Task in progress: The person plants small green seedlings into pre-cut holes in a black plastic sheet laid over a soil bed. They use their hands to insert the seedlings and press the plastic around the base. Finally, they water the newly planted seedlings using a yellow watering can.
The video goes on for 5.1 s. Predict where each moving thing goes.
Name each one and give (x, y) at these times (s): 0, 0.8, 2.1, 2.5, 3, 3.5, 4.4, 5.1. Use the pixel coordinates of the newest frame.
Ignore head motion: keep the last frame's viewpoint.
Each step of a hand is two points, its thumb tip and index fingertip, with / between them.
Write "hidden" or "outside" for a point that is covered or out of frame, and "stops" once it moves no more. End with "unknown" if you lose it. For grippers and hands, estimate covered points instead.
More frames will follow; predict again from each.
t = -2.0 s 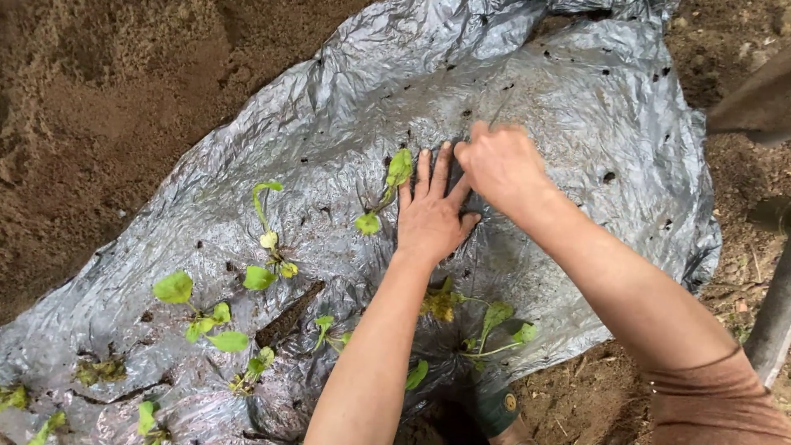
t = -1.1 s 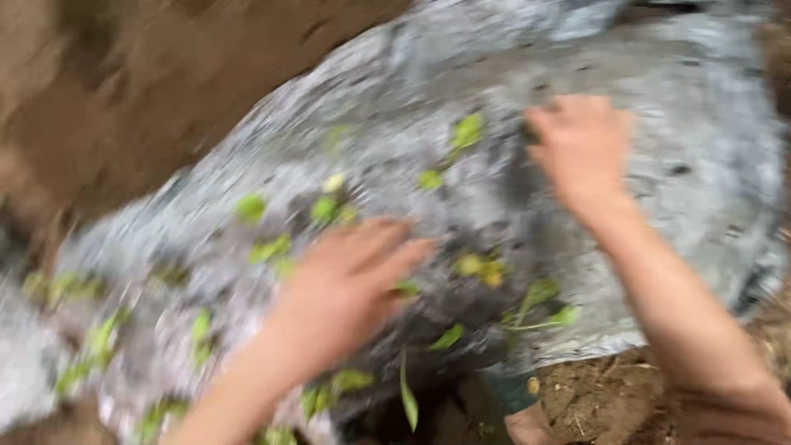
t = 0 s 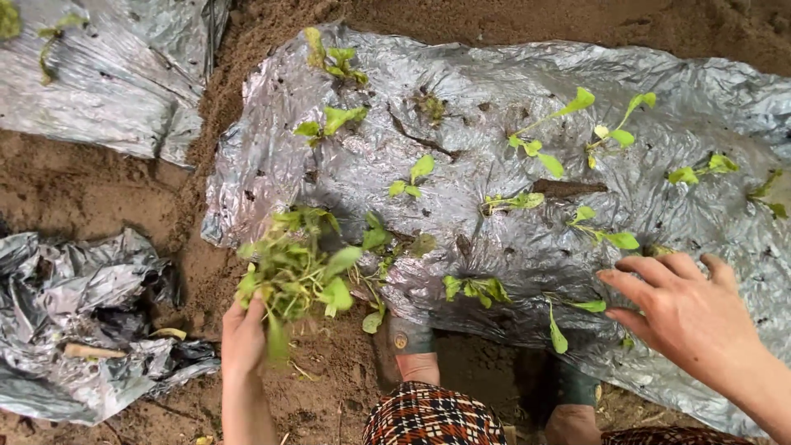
bunch of green seedlings: (294, 266) (300, 274) (609, 251) hidden hidden hidden hidden hidden
seedling with a long broad leaf: hidden hidden (733, 271) outside outside outside (782, 303) outside
left hand: (261, 296)/(272, 282) (355, 293)/(342, 285) (668, 257)/(665, 261) (708, 324)/(746, 300) (665, 312)/(697, 299) (666, 313)/(690, 299) (658, 313)/(690, 298) (662, 294)/(686, 274)
right hand: (612, 319)/(608, 276) (618, 322)/(612, 279) outside outside (709, 268)/(724, 269) (694, 269)/(716, 261) (691, 270)/(710, 258) (746, 275)/(758, 270)

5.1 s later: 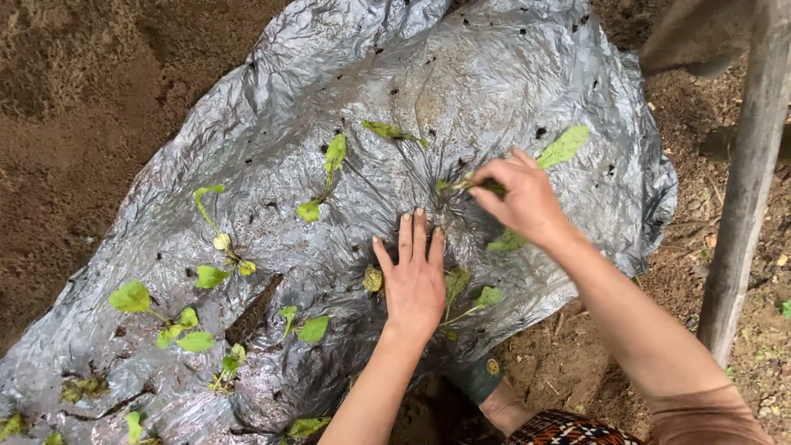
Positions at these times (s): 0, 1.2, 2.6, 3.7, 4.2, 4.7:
seedling with a long broad leaf: (519, 176) (515, 164) (516, 160) (469, 179) (457, 165) (457, 165)
left hand: (434, 272)/(437, 233) (446, 270)/(445, 222) (446, 269)/(445, 221) (419, 307)/(425, 262) outside outside
right hand: (470, 193)/(472, 182) (443, 209)/(451, 211) (448, 207)/(448, 213) (463, 201)/(458, 174) (488, 160)/(513, 119) (328, 349)/(265, 323)

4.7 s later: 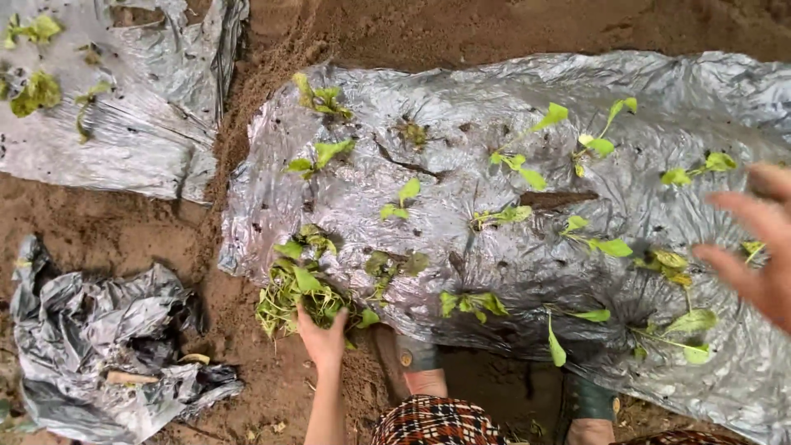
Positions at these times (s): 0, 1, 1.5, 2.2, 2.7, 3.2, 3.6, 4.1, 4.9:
bunch of green seedlings: (303, 300) (297, 304) (295, 307) (347, 313) hidden hidden hidden hidden hidden
small thin-stemmed seedling: hidden hidden hidden (516, 239) (738, 256) (685, 304) (708, 319) (786, 351) (698, 338)
left hand: (342, 310)/(302, 302) (314, 334)/(307, 328) (321, 293)/(311, 288) (496, 275)/(494, 270) (740, 264)/(756, 244) (687, 304)/(694, 293) (704, 316)/(704, 314) (716, 339)/(763, 329) (674, 350)/(693, 345)
right hand: (686, 261)/(694, 205) (632, 333)/(614, 282) (628, 336)/(611, 286) (579, 285)/(554, 266) (707, 279)/(704, 273) (681, 311)/(682, 305) (683, 322)/(704, 303) (767, 354)/(771, 351) (689, 335)/(710, 344)

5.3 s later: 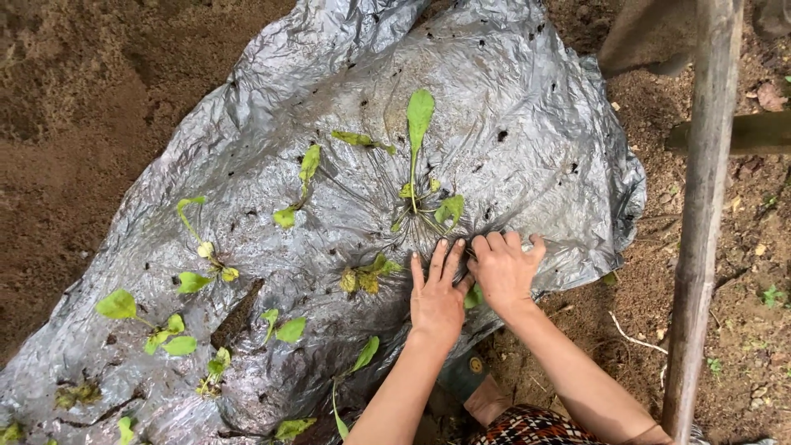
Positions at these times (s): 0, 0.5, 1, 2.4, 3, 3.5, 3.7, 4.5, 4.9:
small thin-stemmed seedling: (471, 252) (487, 259) (505, 266) (474, 293) (476, 280) stops
left hand: (461, 300)/(472, 276) (461, 299)/(471, 275) (460, 301)/(471, 280) (460, 292)/(458, 294) (452, 309)/(468, 288) stops
right hand: (472, 254)/(482, 252) (479, 256)/(483, 250) (494, 264)/(495, 256) (482, 305)/(477, 292) (488, 271)/(493, 269) (482, 262)/(482, 261) (484, 260)/(485, 261) (481, 260)/(483, 262) (486, 265)/(489, 262)

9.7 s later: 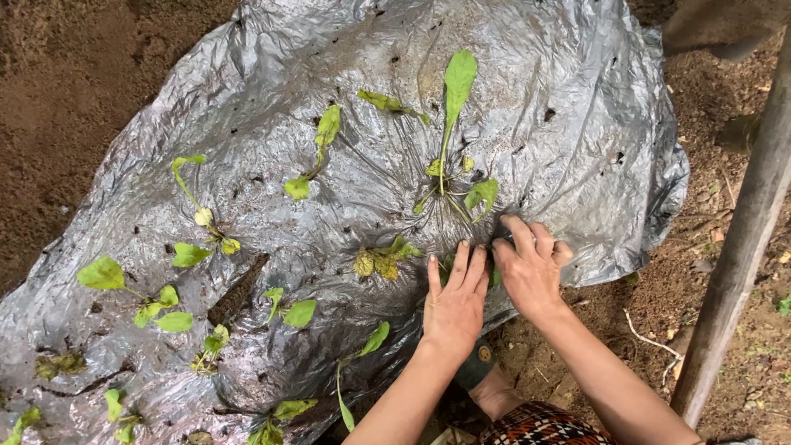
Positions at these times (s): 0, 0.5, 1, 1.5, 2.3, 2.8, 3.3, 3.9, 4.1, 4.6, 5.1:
small thin-stemmed seedling: (494, 272) (493, 264) hidden hidden hidden hidden hidden hidden hidden (519, 248) (519, 248)
long-stemmed seedling with oval leaves: hidden hidden hidden hidden hidden hidden hidden outside outside (205, 423) (494, 222)
left hand: (473, 300)/(484, 271) (461, 316)/(483, 284) outside outside outside outside outside outside outside outside (461, 194)/(453, 152)
right hand: (497, 247)/(500, 248) (498, 242)/(499, 240) (421, 305)/(404, 285) (367, 402)/(329, 390) (368, 378)/(325, 349) (392, 363)/(348, 331) (404, 361)/(360, 326) (391, 384)/(347, 351) outside outside (542, 215)/(544, 200)

